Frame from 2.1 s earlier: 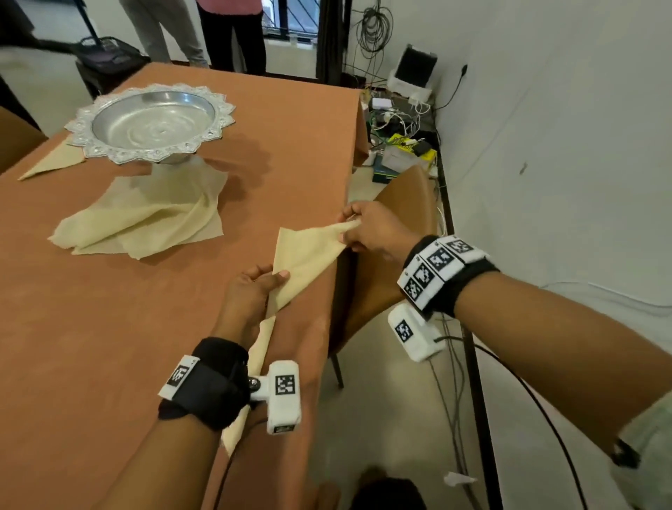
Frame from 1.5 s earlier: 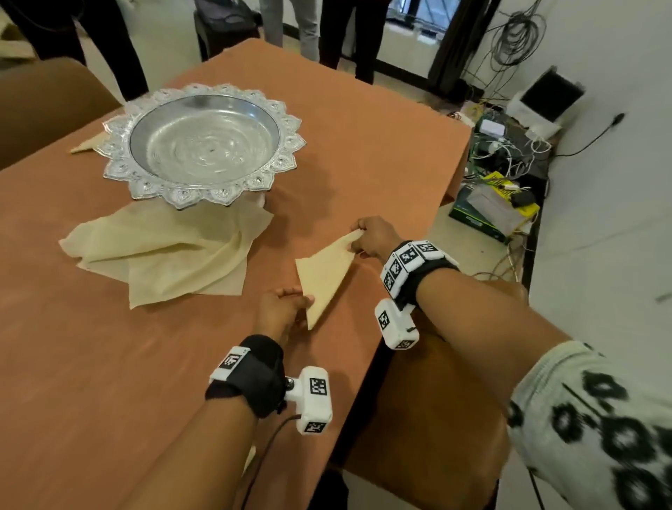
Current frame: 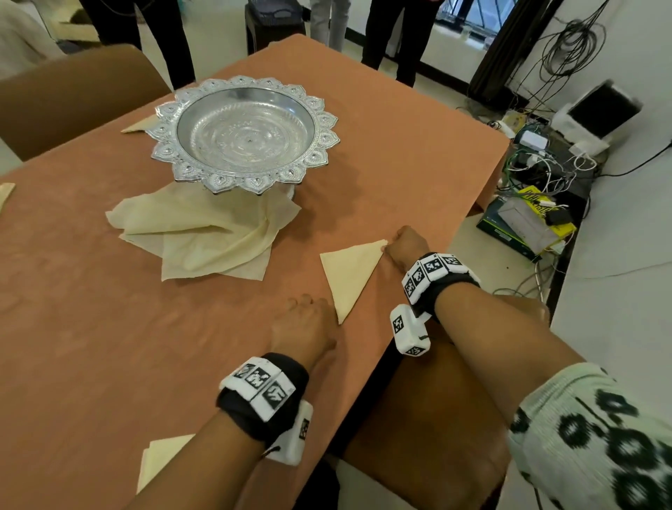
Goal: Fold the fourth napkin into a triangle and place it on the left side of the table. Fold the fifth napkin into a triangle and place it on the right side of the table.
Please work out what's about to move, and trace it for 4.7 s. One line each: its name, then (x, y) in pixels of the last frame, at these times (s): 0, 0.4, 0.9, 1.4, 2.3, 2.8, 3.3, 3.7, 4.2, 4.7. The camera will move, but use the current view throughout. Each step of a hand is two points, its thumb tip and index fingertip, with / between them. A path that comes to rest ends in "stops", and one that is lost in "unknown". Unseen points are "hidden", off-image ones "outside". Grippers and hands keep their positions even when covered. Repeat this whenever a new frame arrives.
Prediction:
cream cloth napkin: (208, 229) (208, 229) (208, 229) (208, 229) (140, 249) (98, 359) (21, 433) (48, 452) (54, 462) (159, 320)
left hand: (332, 331)/(322, 308) (178, 476)/(180, 439) outside (29, 370)/(41, 328) (39, 305)/(55, 255) outside outside outside/(4, 371) (11, 341)/(5, 332) (47, 209)/(60, 212)
right hand: (383, 248)/(396, 241) (304, 402)/(301, 379) outside/(236, 476) (192, 362)/(196, 335) (57, 333)/(66, 336) outside outside outside/(30, 432) (79, 429)/(96, 418) (135, 294)/(136, 286)

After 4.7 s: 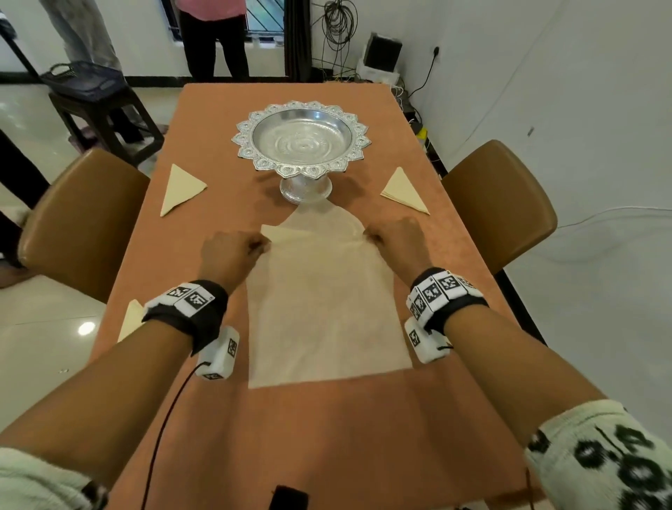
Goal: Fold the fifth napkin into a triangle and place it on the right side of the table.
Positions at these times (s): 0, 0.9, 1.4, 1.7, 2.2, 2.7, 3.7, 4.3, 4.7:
cream cloth napkin: (326, 305) (342, 433) (342, 425) stops
left hand: (265, 244)/(265, 245) outside (314, 423)/(294, 381) (306, 371)/(292, 336) (319, 451)/(296, 400) (329, 473)/(307, 419) (281, 437)/(254, 402) (245, 368)/(221, 348) (313, 476)/(298, 431)
right hand: (374, 237)/(365, 237) outside (384, 405)/(387, 368) (368, 367)/(377, 331) (373, 442)/(382, 388) (372, 466)/(384, 409) (391, 416)/(405, 377) (407, 356)/(421, 328) (387, 467)/(392, 420)

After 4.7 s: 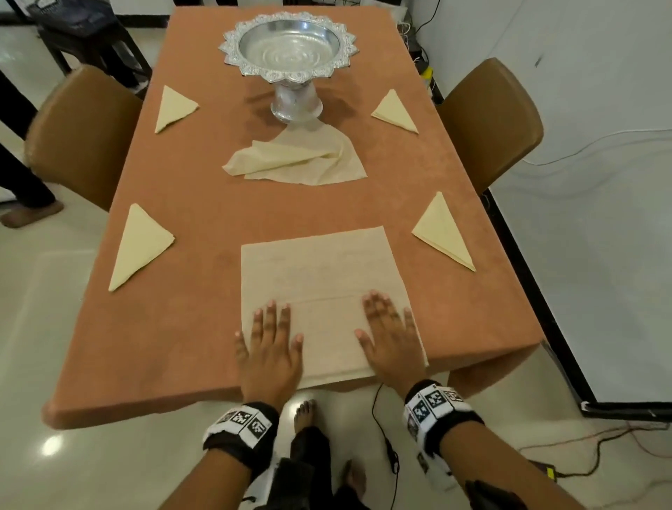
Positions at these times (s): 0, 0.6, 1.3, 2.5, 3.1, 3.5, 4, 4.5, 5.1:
cream cloth napkin: (326, 302) (326, 302) (324, 304) (317, 283) (319, 292) (320, 292) (317, 286) (317, 284) (323, 309)
left hand: (295, 335)/(284, 306) (303, 272)/(295, 249) (250, 242)/(250, 243) (246, 299)/(245, 296) (251, 336)/(243, 328) (241, 270)/(236, 251) (242, 262)/(237, 260) (250, 342)/(242, 325) (248, 353)/(243, 358)
right hand: (360, 333)/(368, 302) (331, 275)/(334, 248) (372, 241)/(365, 228) (399, 285)/(391, 287) (397, 312)/(393, 306) (388, 251)/(388, 239) (383, 247)/(385, 242) (399, 310)/(398, 298) (411, 324)/(411, 327)

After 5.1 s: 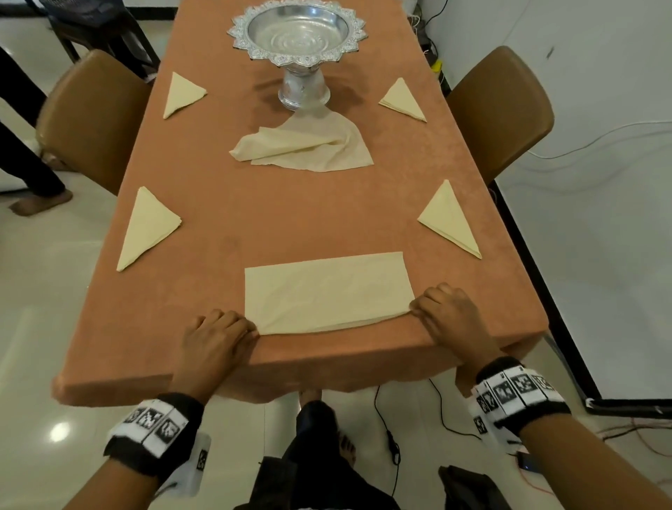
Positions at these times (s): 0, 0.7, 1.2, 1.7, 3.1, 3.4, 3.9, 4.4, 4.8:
cream cloth napkin: (328, 292) (348, 320) (348, 320) (348, 320) (348, 320) (348, 320) (359, 325) (345, 289) (338, 246)
left hand: (253, 333)/(247, 339) (315, 314)/(307, 287) (314, 313)/(306, 285) (366, 303)/(358, 273) (402, 269)/(402, 257) (407, 271)/(407, 272) (409, 283)/(408, 277) (375, 227)/(381, 218) (319, 174)/(317, 173)
right hand: (416, 309)/(416, 313) (332, 311)/(337, 282) (336, 305)/(344, 274) (397, 295)/(408, 267) (440, 311)/(434, 302) (433, 311)/(435, 294) (426, 310)/(436, 293) (420, 267)/(419, 268) (374, 183)/(372, 182)

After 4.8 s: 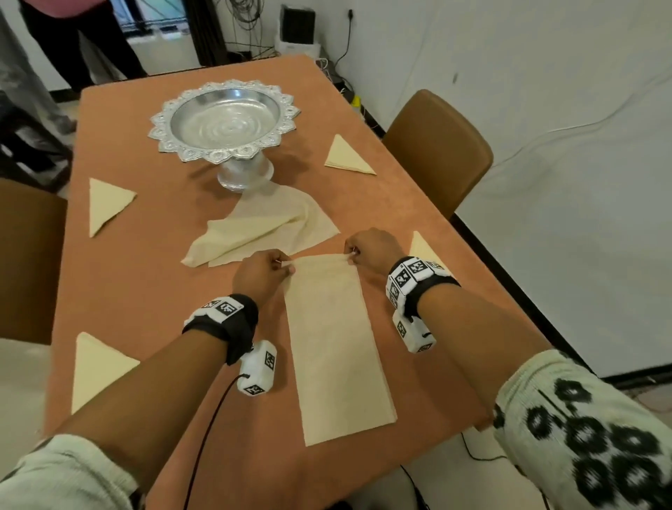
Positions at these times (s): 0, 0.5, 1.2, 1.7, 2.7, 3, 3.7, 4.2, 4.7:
cream cloth napkin: (336, 345) (333, 364) (342, 379) (342, 378) (357, 434) stops
left hand: (292, 265)/(288, 263) (286, 329)/(287, 325) (321, 441)/(314, 418) (305, 433)/(295, 444) (327, 440)/(308, 395) (327, 439)/(308, 395) (304, 425)/(272, 399) (296, 415)/(278, 385) (310, 395)/(309, 396)
right hand: (351, 258)/(348, 256) (357, 311)/(354, 314) (388, 401)/(385, 392) (404, 393)/(395, 396) (366, 418)/(367, 371) (341, 424)/(337, 380) (382, 404)/(377, 359) (385, 406)/(379, 358) (357, 380)/(350, 349)

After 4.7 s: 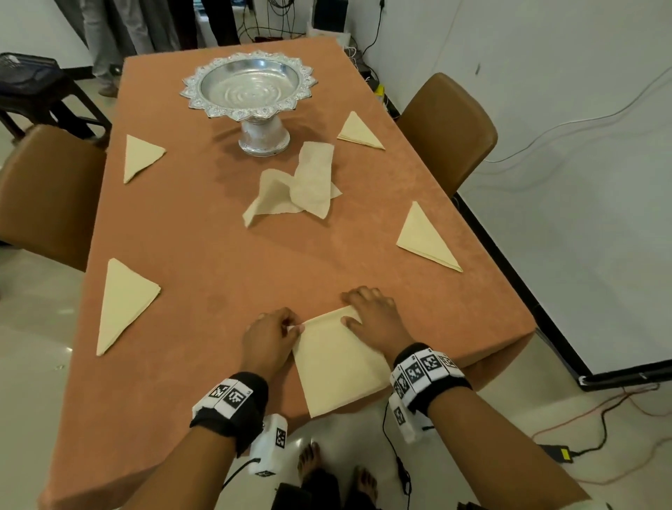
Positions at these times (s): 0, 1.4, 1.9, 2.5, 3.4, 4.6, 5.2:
cream cloth napkin: (339, 360) (318, 354) (306, 343) (308, 340) (338, 347) stops
cream triangular folded napkin: (424, 238) (424, 238) (424, 238) (424, 238) (446, 227) (426, 237) (425, 239)
left hand: (299, 325)/(298, 326) (271, 379)/(269, 362) (276, 386)/(271, 385) (272, 379)/(262, 374) (328, 345)/(327, 337) (405, 257)/(405, 241) (405, 261)/(404, 240)
right hand: (342, 317)/(340, 292) (340, 388)/(342, 388) (304, 318)/(304, 315) (329, 318)/(328, 315) (403, 224)/(412, 203) (437, 231)/(446, 212) (441, 231)/(439, 228)

